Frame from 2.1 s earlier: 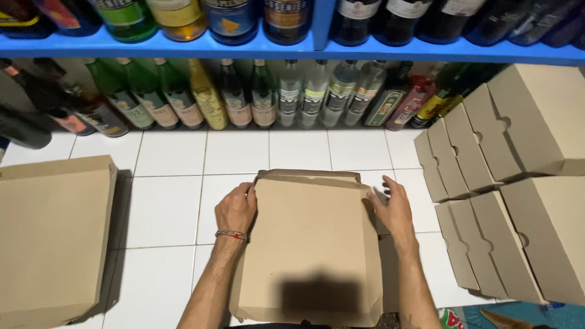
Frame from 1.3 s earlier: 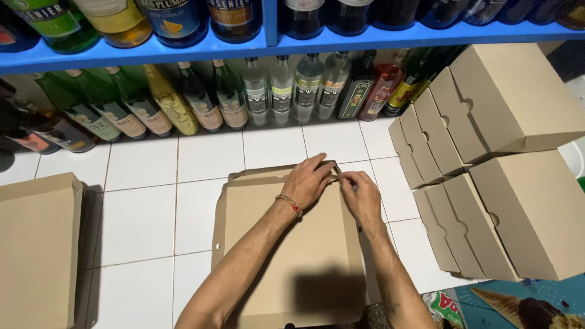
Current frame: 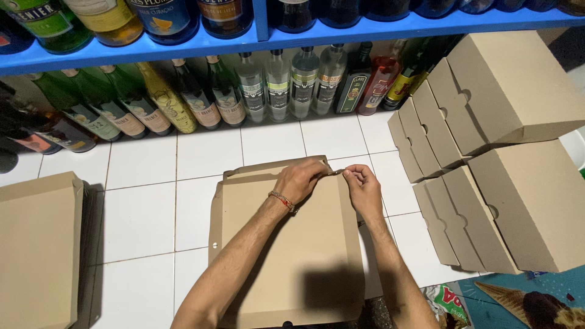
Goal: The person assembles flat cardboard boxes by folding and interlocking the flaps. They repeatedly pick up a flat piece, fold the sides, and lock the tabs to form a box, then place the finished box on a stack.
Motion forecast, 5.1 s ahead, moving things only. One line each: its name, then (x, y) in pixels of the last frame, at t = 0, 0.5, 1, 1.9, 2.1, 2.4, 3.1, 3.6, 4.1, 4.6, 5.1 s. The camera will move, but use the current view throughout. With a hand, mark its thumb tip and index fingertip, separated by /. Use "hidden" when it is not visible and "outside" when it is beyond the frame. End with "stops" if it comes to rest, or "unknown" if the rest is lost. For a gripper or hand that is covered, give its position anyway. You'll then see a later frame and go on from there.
brown cardboard pizza box lid: (286, 249) (283, 250) (281, 252) (282, 252) (282, 253) (281, 250) (294, 226) (302, 193) (300, 215) (290, 214) (291, 215)
left hand: (319, 176)/(327, 172) (321, 178)/(323, 181) (322, 177)/(325, 182) (316, 170)/(324, 161) (319, 172)/(326, 164) (312, 167)/(318, 160) (202, 272)/(201, 262) (267, 263)/(249, 234) (235, 230)/(242, 214) (219, 213)/(218, 209) (226, 224)/(209, 209)
right hand: (348, 173)/(348, 168) (339, 176)/(338, 172) (336, 176)/(333, 173) (332, 192)/(338, 177) (333, 199)/(340, 184) (333, 233)/(340, 211) (352, 218)/(352, 204) (330, 244)/(350, 250) (297, 314)/(288, 311) (354, 200)/(367, 187) (365, 185)/(363, 179)

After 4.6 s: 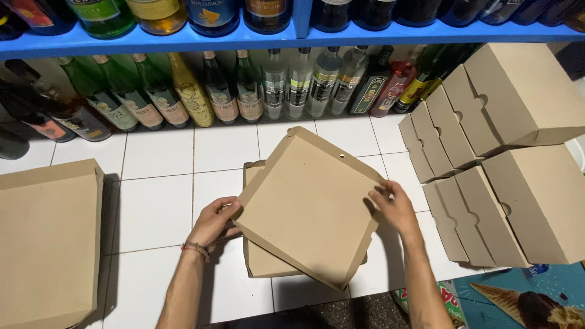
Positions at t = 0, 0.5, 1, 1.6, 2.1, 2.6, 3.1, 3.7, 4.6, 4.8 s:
brown cardboard pizza box lid: (309, 207) (309, 208) (302, 223) (295, 224) (299, 232) (304, 235) (302, 230) (306, 235) stops
left hand: (243, 203)/(238, 200) (247, 214)/(228, 199) (233, 183)/(228, 173) (236, 180)/(235, 176) (246, 185)/(246, 181) (244, 179)/(248, 175) (245, 178)/(244, 170) (257, 186)/(253, 166) (328, 174)/(332, 172) (330, 173)/(334, 172)
right hand: (370, 195)/(381, 183) (381, 181)/(377, 176) (372, 236)/(377, 235) (260, 164)/(251, 150) (247, 160)/(245, 158) (250, 168)/(249, 165) (288, 167)/(282, 160) (391, 165)/(390, 156) (356, 182)/(355, 174) (359, 176)/(361, 163)

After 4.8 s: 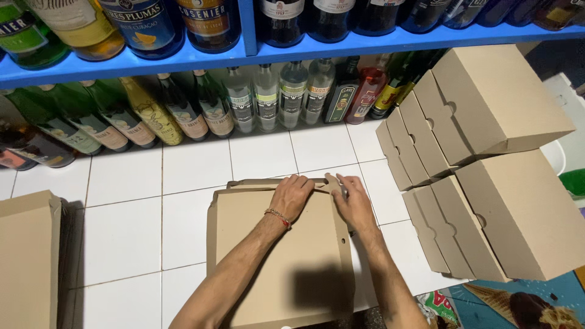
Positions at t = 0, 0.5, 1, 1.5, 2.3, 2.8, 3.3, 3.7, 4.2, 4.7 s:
brown cardboard pizza box lid: (281, 258) (279, 255) (278, 256) (285, 254) (292, 185) (287, 232) (283, 238) (277, 245) (281, 249) (283, 244)
left hand: (306, 188)/(311, 187) (306, 185)/(312, 185) (311, 183)/(316, 182) (278, 187)/(272, 170) (172, 201)/(179, 202) (206, 262)/(219, 242) (233, 276)/(228, 271) (216, 289)/(217, 282) (223, 301)/(223, 308) (219, 295)/(220, 286)
right hand: (335, 192)/(337, 177) (338, 185)/(332, 181) (336, 185)/(331, 179) (332, 207)/(331, 202) (392, 187)/(388, 182) (361, 264)/(354, 251) (345, 266)/(350, 265) (343, 277)/(350, 265) (345, 292)/(350, 293) (347, 304)/(346, 302)

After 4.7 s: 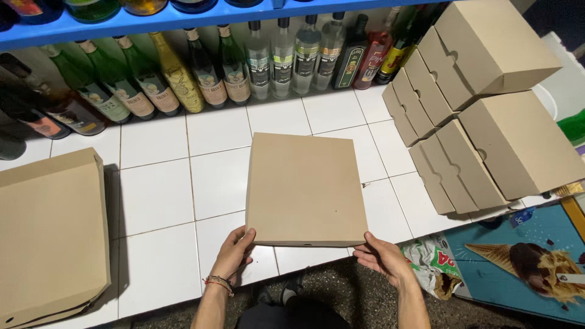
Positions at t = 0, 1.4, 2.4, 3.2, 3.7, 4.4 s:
brown cardboard pizza box lid: (305, 189) (304, 196) (299, 203) (302, 192) (302, 189) (310, 178)
left hand: (253, 231)/(251, 228) (252, 237)/(244, 239) (248, 162)/(243, 150) (261, 136)/(254, 140) (260, 129)/(257, 134) (252, 130)/(253, 125)
right hand: (366, 236)/(363, 239) (364, 232)/(367, 236) (333, 191)/(350, 183) (345, 162)/(352, 171) (350, 154)/(352, 162) (362, 125)/(365, 127)

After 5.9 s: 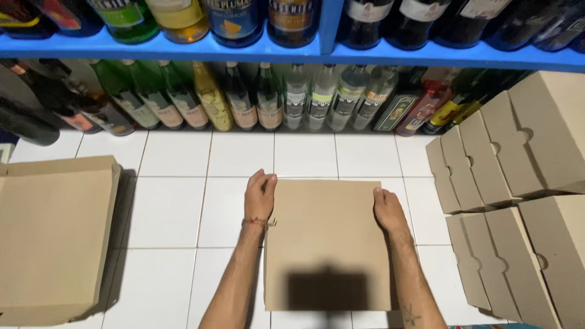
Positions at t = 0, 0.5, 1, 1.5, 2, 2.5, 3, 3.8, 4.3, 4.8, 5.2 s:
brown cardboard pizza box lid: (327, 242) (326, 246) (325, 244) (328, 246) (325, 243) (323, 243) (320, 242) (333, 229) (342, 193) (364, 200) (377, 193)
left hand: (274, 177)/(274, 178) (277, 184)/(265, 173) (276, 183)/(271, 186) (273, 192)/(266, 187) (269, 186)/(262, 180) (264, 276)/(255, 257) (252, 295)/(250, 279) (270, 286)/(273, 280) (289, 245)/(299, 256) (333, 249)/(330, 250) (342, 241)/(329, 213)
right hand: (376, 187)/(379, 191) (378, 190)/(379, 190) (371, 189)/(375, 189) (372, 193)/(376, 185) (370, 192)/(377, 186) (376, 264)/(392, 264) (371, 310)/(379, 302) (407, 306)/(405, 294) (427, 262)/(428, 247) (438, 250)/(442, 251) (424, 251)/(437, 236)

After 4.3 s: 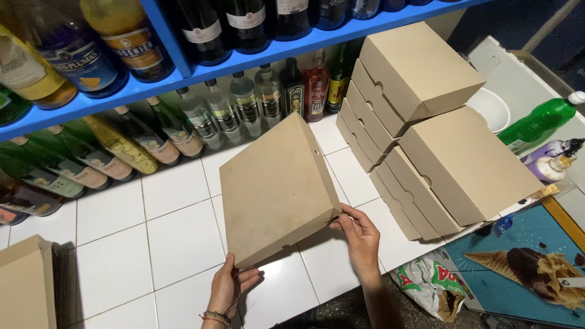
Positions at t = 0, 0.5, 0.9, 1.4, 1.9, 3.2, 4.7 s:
brown cardboard pizza box lid: (276, 190) (301, 189) (310, 179) (319, 176) (326, 167) stops
brown cardboard box blank with flaps: (23, 288) (23, 288) (23, 288) (23, 288) (23, 288) outside (122, 304)
left hand: (231, 252)/(247, 260) (272, 240)/(274, 242) (282, 230)/(264, 211) (287, 245)/(278, 223) (189, 321)/(187, 303) outside (119, 258)/(120, 250)
right hand: (343, 218)/(342, 206) (364, 206)/(370, 206) (349, 212)/(359, 195) (351, 216)/(360, 195) (283, 255)/(288, 229) (100, 318)/(123, 292) (141, 245)/(142, 224)

